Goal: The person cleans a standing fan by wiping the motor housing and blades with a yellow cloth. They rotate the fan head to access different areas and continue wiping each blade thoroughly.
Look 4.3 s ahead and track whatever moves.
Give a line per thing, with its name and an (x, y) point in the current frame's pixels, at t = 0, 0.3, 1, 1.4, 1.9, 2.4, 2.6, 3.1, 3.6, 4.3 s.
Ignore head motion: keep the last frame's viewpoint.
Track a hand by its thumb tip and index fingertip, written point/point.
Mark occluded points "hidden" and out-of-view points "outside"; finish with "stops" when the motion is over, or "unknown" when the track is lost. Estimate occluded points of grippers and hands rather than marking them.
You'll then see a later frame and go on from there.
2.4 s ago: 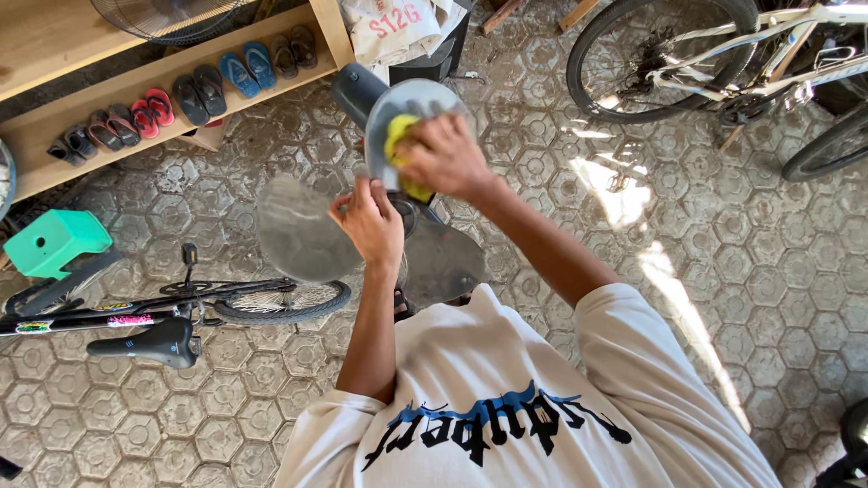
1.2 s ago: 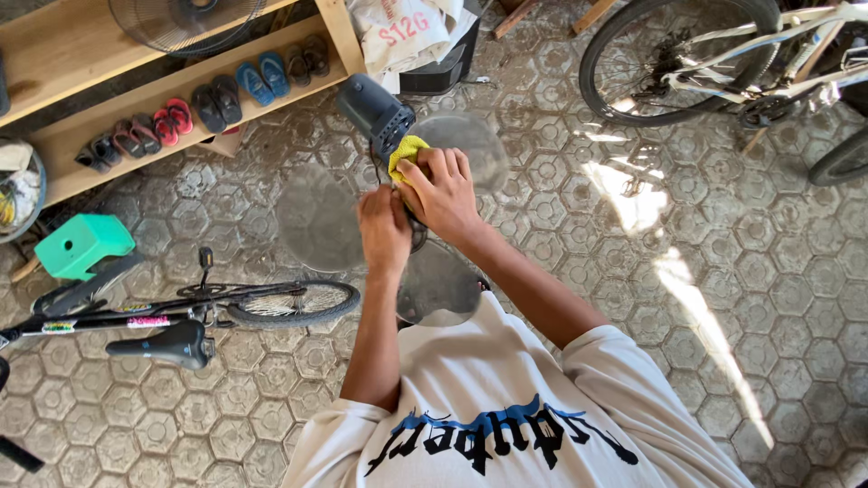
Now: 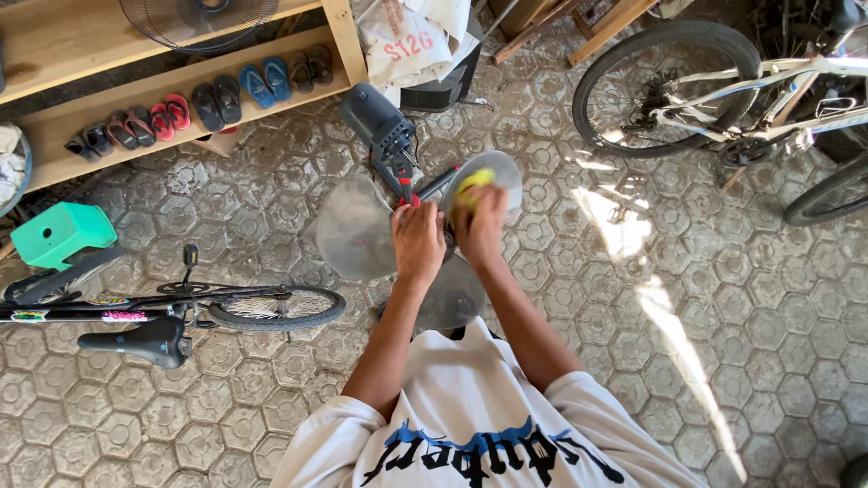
translucent three-blade fan propeller: (437, 239) (436, 242) (436, 237) (430, 245) (437, 209) (435, 204) (449, 206) (450, 201) (447, 207) (440, 223)
yellow cloth: (473, 188) (475, 205) (481, 168) (514, 123) (501, 206) (511, 200) (489, 201) (506, 193) (499, 186) (484, 173)
left hand: (438, 212)/(434, 216) (431, 208)/(428, 209) (422, 205)/(421, 212) (423, 212)/(420, 219) (420, 186)/(420, 200) (410, 177)/(410, 189) (424, 182)/(424, 192) (428, 201)/(397, 195) (473, 201)/(467, 196) (440, 181)/(437, 177)
right hand: (472, 198)/(480, 181) (485, 198)/(501, 185) (473, 172)/(475, 165) (519, 109)/(516, 96) (503, 208)/(509, 201) (519, 196)/(529, 194) (477, 205)/(502, 195) (518, 190)/(508, 176) (511, 179)/(497, 166) (459, 194)/(469, 179)

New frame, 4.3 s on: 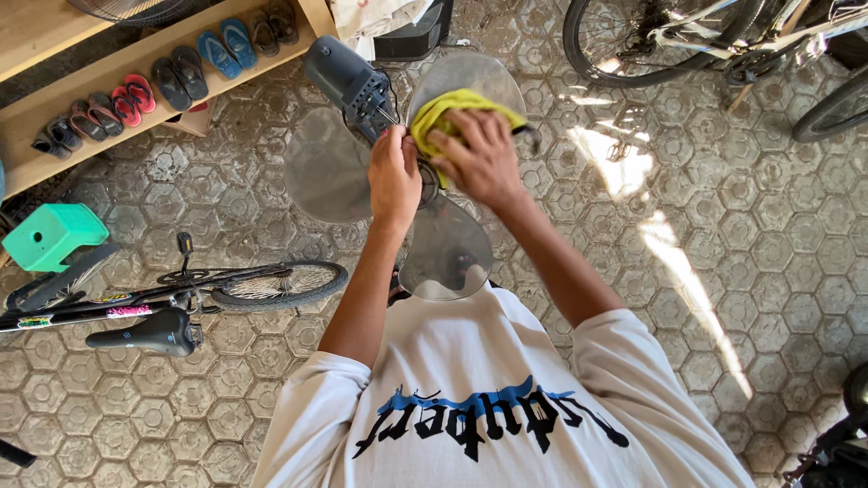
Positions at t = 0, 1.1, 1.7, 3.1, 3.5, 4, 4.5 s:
translucent three-blade fan propeller: (418, 180) (423, 185) (427, 195) (413, 195) (407, 195) (422, 193) (467, 184)
yellow cloth: (458, 119) (449, 116) (467, 126) (432, 123) (472, 83) (465, 115) (466, 101)
left hand: (412, 135)/(408, 130) (415, 145)/(412, 145) (425, 154)/(421, 158) (406, 151)/(402, 143) (388, 153)/(385, 150) (397, 151)/(396, 149) (451, 143)/(446, 141)
right hand: (435, 147)/(444, 128) (440, 146)/(439, 115) (454, 144)/(471, 126) (438, 134)/(429, 100) (457, 124)/(467, 85) (480, 124)/(468, 97) (477, 114)/(476, 68)

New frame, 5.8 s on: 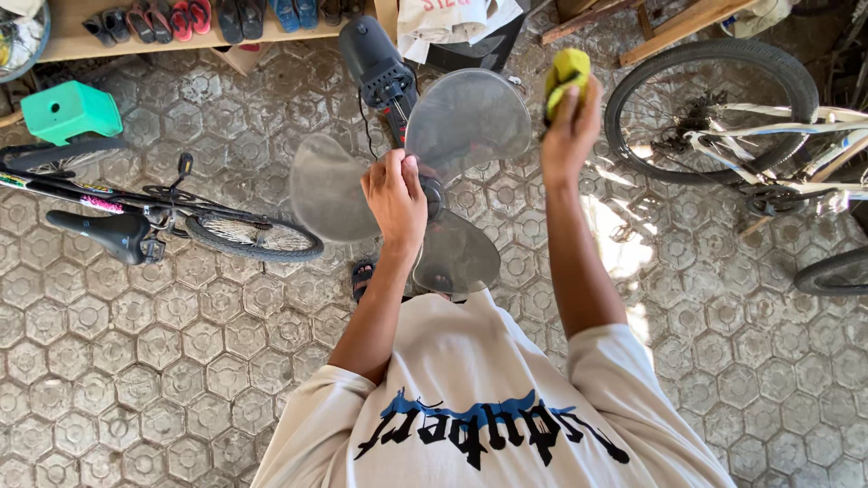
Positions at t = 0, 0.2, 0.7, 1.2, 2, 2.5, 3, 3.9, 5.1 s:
translucent three-blade fan propeller: (422, 198) (417, 175) (432, 143) (427, 119) (434, 105) (437, 112) (442, 169) (412, 162) (385, 146)
yellow cloth: (566, 81) (523, 119) (472, 214) (488, 155) (448, 161) (476, 148) (500, 157) (476, 140) (513, 116)
left hand: (413, 158)/(409, 157) (411, 155)/(407, 152) (410, 176)/(422, 172) (414, 185)/(416, 173) (405, 185)/(412, 167) (435, 197)/(408, 175) (430, 149)/(423, 150) (386, 151)/(390, 153) (357, 135)/(364, 141)
right hand: (563, 95)/(562, 80) (538, 125)/(543, 100) (471, 224)/(460, 218) (479, 178)/(493, 148) (429, 174)/(450, 154) (471, 151)/(493, 141) (516, 154)/(520, 142) (475, 154)/(487, 133) (506, 131)/(524, 116)

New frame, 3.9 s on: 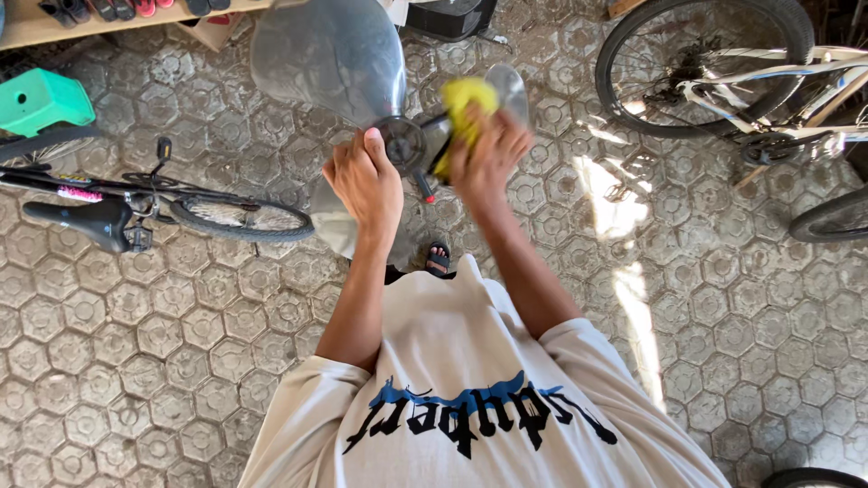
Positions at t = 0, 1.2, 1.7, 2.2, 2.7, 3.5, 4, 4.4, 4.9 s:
translucent three-blade fan propeller: (399, 144) (370, 128) (364, 135) (359, 141) (349, 148) (365, 183) (366, 187) (371, 197) (376, 203)
yellow cloth: (465, 117) (503, 88) (442, 129) (409, 146) (433, 134) (445, 147) (423, 118) (430, 132) (425, 146)
left hand: (371, 133)/(376, 135) (339, 118)/(348, 123) (355, 108)/(354, 123) (353, 120)/(353, 130) (348, 116)/(344, 134) (375, 157)/(370, 163) (372, 166)/(369, 171) (381, 177)/(380, 181) (381, 188)/(378, 191)
right hand: (465, 132)/(477, 108) (496, 106)/(514, 89) (442, 127)/(454, 110) (403, 154)/(390, 132) (445, 131)/(436, 110) (412, 120)/(420, 111) (407, 117)/(428, 106) (406, 106)/(423, 92) (415, 129)/(423, 116)

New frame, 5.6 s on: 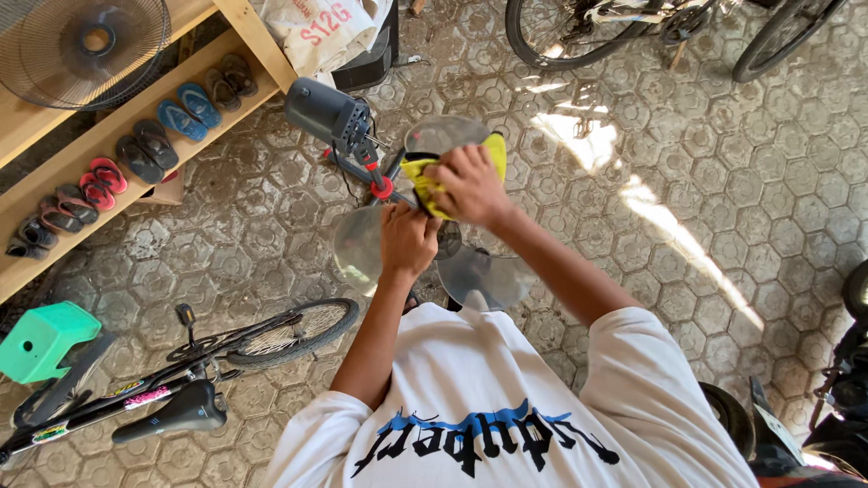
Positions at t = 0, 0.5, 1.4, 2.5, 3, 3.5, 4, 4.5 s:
translucent three-blade fan propeller: (439, 237) (447, 235) (434, 207) (449, 154) (446, 178) (443, 178) (436, 169) (447, 175)
yellow cloth: (450, 176) (463, 159) (559, 117) (487, 180) (501, 149) (491, 164) (485, 149) (513, 132)
left hand: (438, 213)/(433, 217) (448, 215)/(442, 221) (427, 193)/(419, 199) (451, 206)/(433, 188) (436, 164)/(424, 162) (423, 165)/(421, 181) (413, 158)/(418, 182) (427, 165)/(427, 188)
right hand: (434, 183)/(435, 169) (447, 143)/(456, 133) (588, 103)/(583, 89) (482, 172)/(496, 180) (529, 146)/(527, 145) (494, 185)/(497, 155) (481, 163)/(474, 127) (484, 129)/(481, 106)

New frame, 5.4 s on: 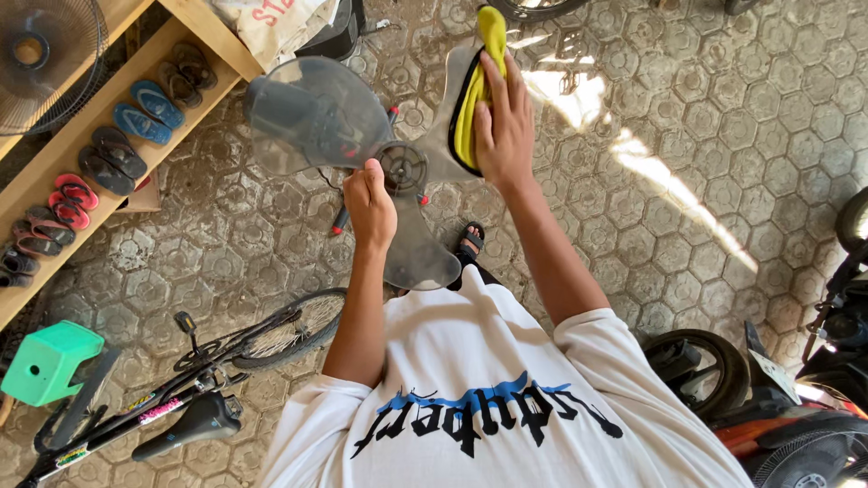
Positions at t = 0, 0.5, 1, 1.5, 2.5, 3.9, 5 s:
translucent three-blade fan propeller: (400, 169) (390, 173) (391, 174) (405, 183) (417, 190) (411, 142) (389, 108)
yellow cloth: (479, 92) (460, 131) (457, 122) (470, 140) (518, 108) (460, 108) (416, 183)
left hand: (372, 165)/(383, 184) (369, 167)/(375, 186) (369, 164)/(377, 176) (381, 171)/(387, 186) (402, 176)/(394, 195) (397, 143)/(394, 157) (377, 116)/(391, 142)
right hand: (480, 111)/(482, 69) (472, 122)/(477, 103) (457, 144)/(451, 108) (466, 133)/(465, 119) (524, 73)/(528, 67) (456, 115)/(466, 101) (408, 189)/(401, 160)

